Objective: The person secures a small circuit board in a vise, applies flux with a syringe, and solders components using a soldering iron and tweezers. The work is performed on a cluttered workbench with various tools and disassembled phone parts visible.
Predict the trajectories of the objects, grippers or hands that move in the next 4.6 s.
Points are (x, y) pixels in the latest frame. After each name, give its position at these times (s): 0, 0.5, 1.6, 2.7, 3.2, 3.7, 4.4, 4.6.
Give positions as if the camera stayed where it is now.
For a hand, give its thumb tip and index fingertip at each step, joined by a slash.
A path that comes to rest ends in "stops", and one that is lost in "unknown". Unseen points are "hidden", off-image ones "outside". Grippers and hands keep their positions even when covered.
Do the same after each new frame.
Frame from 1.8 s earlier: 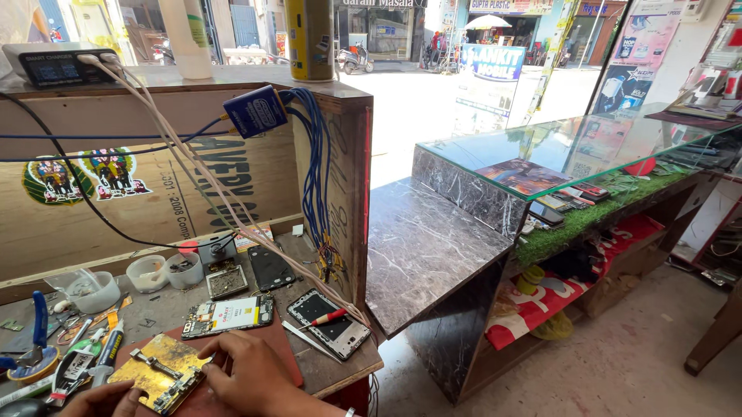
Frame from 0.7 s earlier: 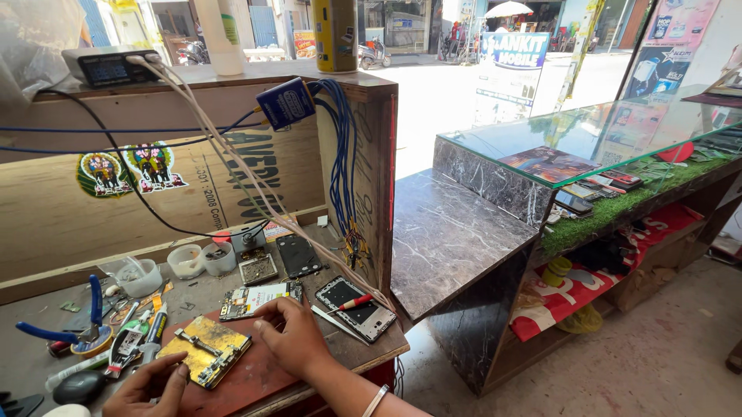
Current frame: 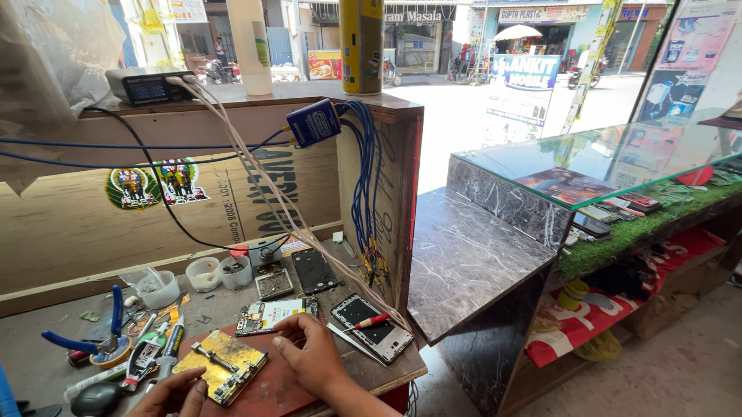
left hand: (211, 358)/(207, 343) (225, 356)/(226, 344) (208, 366)/(203, 352) (223, 385)/(222, 376) (238, 394)/(239, 382) (239, 385)/(238, 378) (217, 372)/(208, 358) (206, 366)/(201, 362)
right hand: (274, 339)/(275, 330) (276, 343)/(277, 333) (274, 348)/(276, 337) (270, 354)/(271, 341) (272, 354)/(273, 341) (250, 388)/(247, 371) (263, 362)/(264, 358) (256, 361)/(254, 354)

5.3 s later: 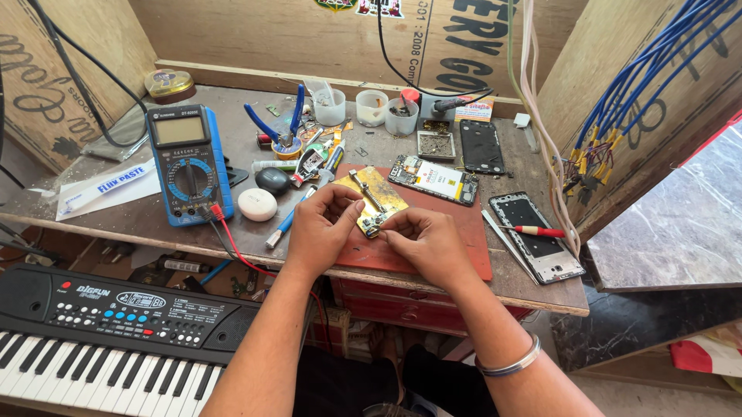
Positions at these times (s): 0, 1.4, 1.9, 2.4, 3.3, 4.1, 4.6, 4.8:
left hand: (362, 204)/(359, 203) (362, 206)/(359, 206) (362, 209)/(359, 205) (368, 225)/(365, 206) (338, 200)/(337, 196) (352, 210)/(348, 197) (354, 210)/(353, 196) (354, 191)/(355, 178)
right hand: (386, 234)/(386, 229) (383, 239)/(378, 232) (384, 237)/(380, 230) (387, 228)/(386, 220) (388, 218)/(390, 211) (396, 214)/(395, 202) (415, 209)/(409, 194) (417, 208)/(411, 196)

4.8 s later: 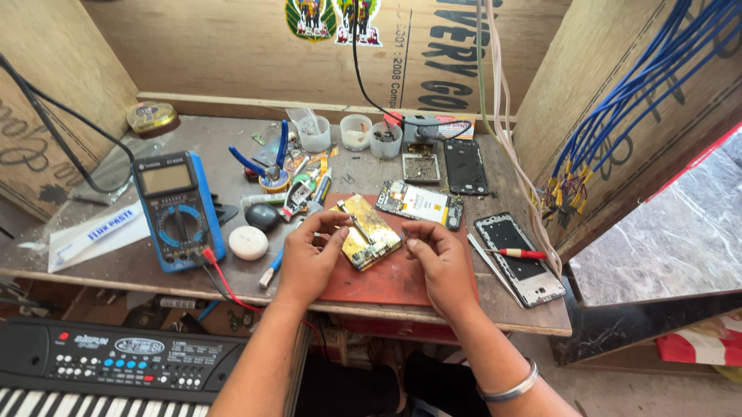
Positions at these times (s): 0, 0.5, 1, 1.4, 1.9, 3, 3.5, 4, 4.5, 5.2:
gold circuit board vise with small clamped board: (364, 232) (368, 230) (381, 241) (382, 251) (380, 249) (381, 249) (379, 249) stops
left hand: (348, 231)/(348, 218) (358, 233)/(367, 228) (373, 243)/(376, 237) (377, 252)/(378, 246) (376, 251)/(375, 245) (397, 274)/(388, 245) stops
right hand: (410, 243)/(404, 230) (413, 243)/(406, 230) (434, 236)/(430, 222) (439, 236)/(437, 221) (442, 233)/(442, 214) (421, 267)/(417, 261) stops

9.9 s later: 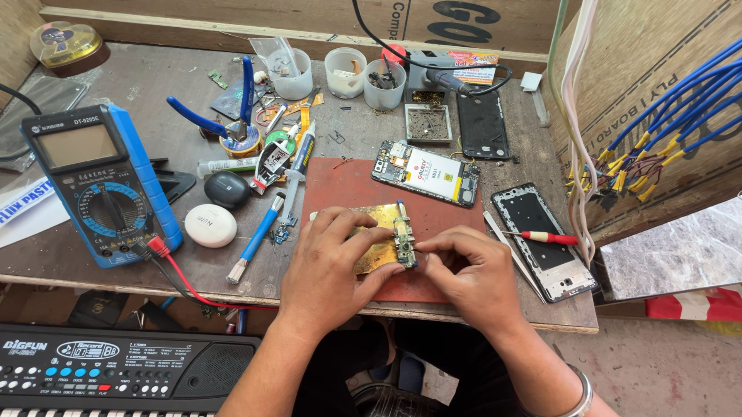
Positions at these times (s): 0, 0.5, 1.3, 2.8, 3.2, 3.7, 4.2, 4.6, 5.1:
gold circuit board vise with small clamped board: (376, 239) (376, 238) (375, 238) (380, 260) (384, 269) (384, 268) stops
short thin wire piece: hidden hidden hidden (424, 231) (417, 221) (408, 215) (420, 205) (429, 261) (429, 263)
left hand: (397, 269)/(384, 235) (398, 269)/(385, 235) (398, 269)/(385, 235) (396, 285)/(382, 244) (383, 268)/(370, 252) (379, 263)/(369, 254) (378, 265)/(370, 256) (397, 289)/(387, 271) (399, 289)/(389, 268)
right hand: (426, 257)/(422, 248) (426, 258)/(421, 249) (429, 259)/(423, 252) (435, 243)/(431, 229) (426, 227)/(423, 215) (416, 221)/(415, 209) (429, 214)/(428, 202) (443, 270)/(436, 257) (442, 269)/(439, 259)

